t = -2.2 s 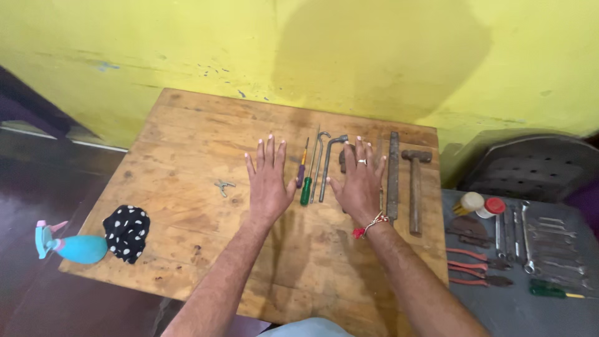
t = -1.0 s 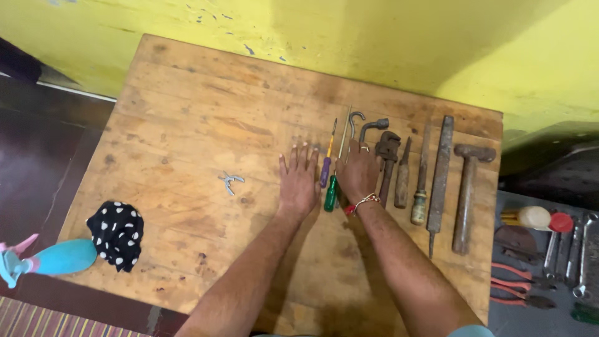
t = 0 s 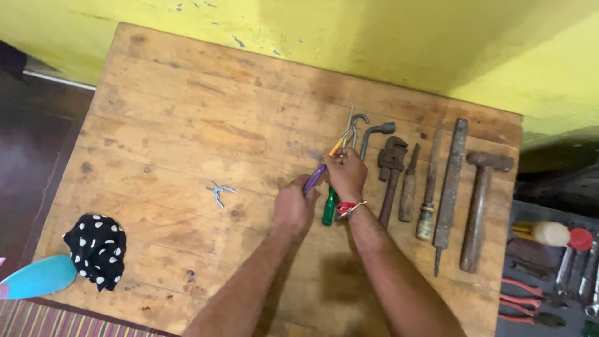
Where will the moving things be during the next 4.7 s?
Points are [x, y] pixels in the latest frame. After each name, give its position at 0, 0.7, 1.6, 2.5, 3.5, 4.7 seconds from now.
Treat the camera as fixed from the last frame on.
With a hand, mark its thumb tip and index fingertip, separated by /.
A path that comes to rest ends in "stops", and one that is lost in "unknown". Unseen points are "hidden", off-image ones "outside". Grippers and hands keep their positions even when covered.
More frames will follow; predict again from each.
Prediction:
purple-handled screwdriver with yellow shaft: [328, 159] [355, 215] [460, 297] outside outside outside
left hand: [318, 188]/[311, 178] [325, 244]/[315, 222] [402, 316]/[399, 287] outside outside outside/[575, 326]
right hand: [328, 155]/[335, 153] [389, 199]/[385, 198] [505, 286]/[494, 286] outside outside outside

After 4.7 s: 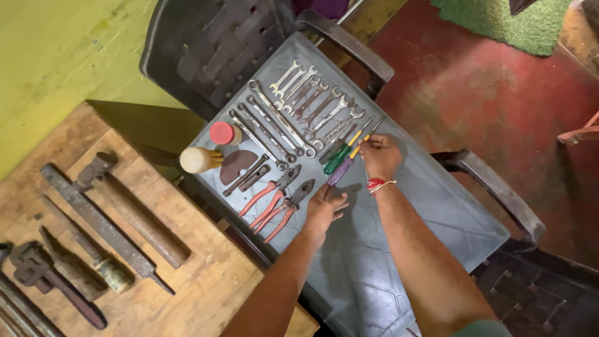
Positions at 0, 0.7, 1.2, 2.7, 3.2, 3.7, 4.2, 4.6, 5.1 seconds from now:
long green-handled screwdriver: [2, 326] [2, 326] [2, 326] [2, 326] [2, 326] [5, 318] outside outside outside
left hand: [344, 196]/[334, 184] [274, 230]/[252, 197] outside/[17, 333] outside outside outside outside outside outside
right hand: [362, 141]/[367, 139] [335, 175]/[344, 155] [128, 297]/[102, 266] outside outside [2, 329]/[11, 322] outside outside outside

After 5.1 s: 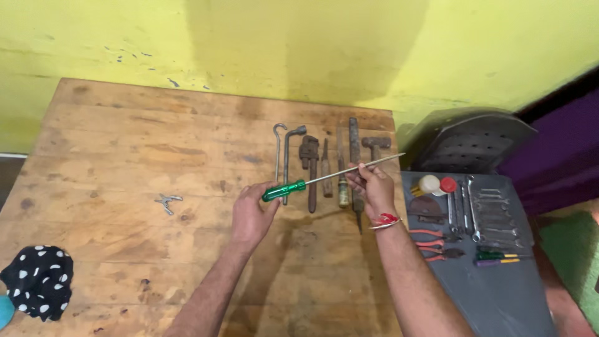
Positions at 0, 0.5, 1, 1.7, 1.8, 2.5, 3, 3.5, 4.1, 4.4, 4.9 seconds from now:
long green-handled screwdriver: [332, 175] [392, 190] [467, 219] [500, 266] [497, 267] [487, 260] [485, 255] [484, 269] stops
left hand: [279, 199]/[275, 185] [340, 210]/[336, 196] [424, 233]/[422, 218] [460, 270]/[463, 256] [457, 273]/[458, 260] [454, 266]/[460, 255] [452, 260]/[458, 250] [452, 249]/[452, 236] [388, 228]/[387, 200] [342, 223]/[333, 195] [300, 224]/[289, 189]
right hand: [362, 165]/[357, 166] [422, 185]/[418, 180] [497, 217]/[491, 209] [522, 265]/[523, 260] [519, 268]/[522, 263] [501, 257]/[504, 257] [500, 257]/[502, 259] [508, 263]/[514, 264] [453, 228]/[475, 210] [412, 219]/[430, 197] [361, 212]/[373, 184]

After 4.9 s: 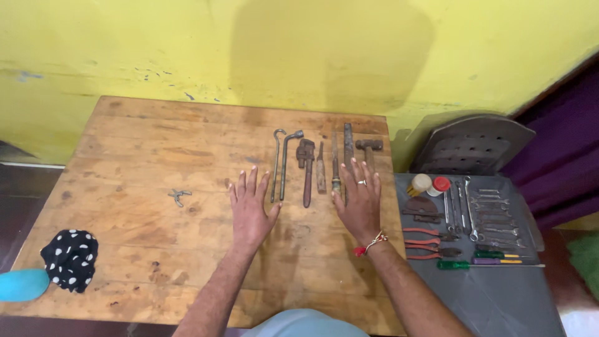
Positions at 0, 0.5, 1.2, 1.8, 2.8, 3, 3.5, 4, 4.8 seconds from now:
thin metal hook rod: [276, 166] [276, 166] [276, 166] [276, 166] [275, 163] [275, 165] [281, 160] [341, 172] [469, 244]
left hand: [279, 206]/[267, 173] [274, 207]/[263, 173] [285, 211]/[273, 177] [274, 200]/[264, 169] [274, 193]/[268, 188] [275, 192]/[268, 190] [268, 191]/[267, 189] [315, 203]/[313, 198] [432, 257]/[429, 251]
right hand: [334, 193]/[343, 165] [323, 201]/[333, 172] [325, 196]/[328, 167] [302, 182]/[306, 157] [272, 162]/[280, 163] [272, 162]/[279, 163] [277, 160]/[283, 159] [338, 171]/[342, 172] [467, 240]/[471, 243]

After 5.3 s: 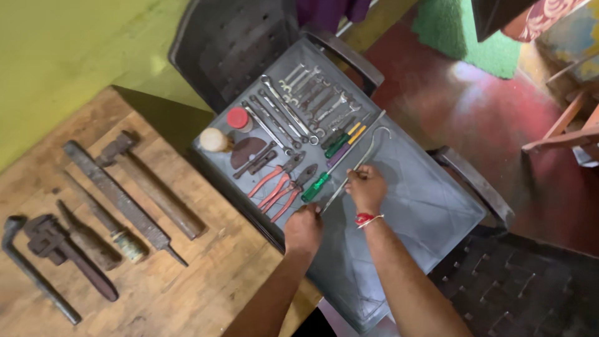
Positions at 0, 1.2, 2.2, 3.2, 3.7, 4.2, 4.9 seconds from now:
thin metal hook rod: [352, 172] [355, 159] [353, 171] stops
left hand: [316, 213]/[316, 207] [316, 203]/[315, 204] [181, 280]/[143, 252] outside outside outside [47, 313]/[7, 311]
right hand: [349, 171]/[354, 170] [352, 158]/[355, 166] [217, 232]/[230, 195] outside outside outside [4, 280]/outside

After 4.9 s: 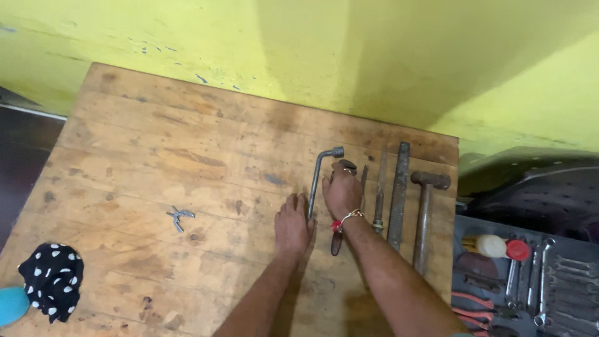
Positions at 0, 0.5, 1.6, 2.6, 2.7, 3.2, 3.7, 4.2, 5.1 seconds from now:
L-shaped metal socket wrench: [314, 185] [312, 184] [399, 227] outside outside outside outside outside outside
left hand: [314, 219]/[301, 194] [309, 219]/[303, 215] [373, 268]/[366, 260] outside outside outside outside outside outside
right hand: [324, 179]/[333, 167] [310, 175]/[319, 175] [415, 200]/[420, 207] outside outside outside outside outside outside

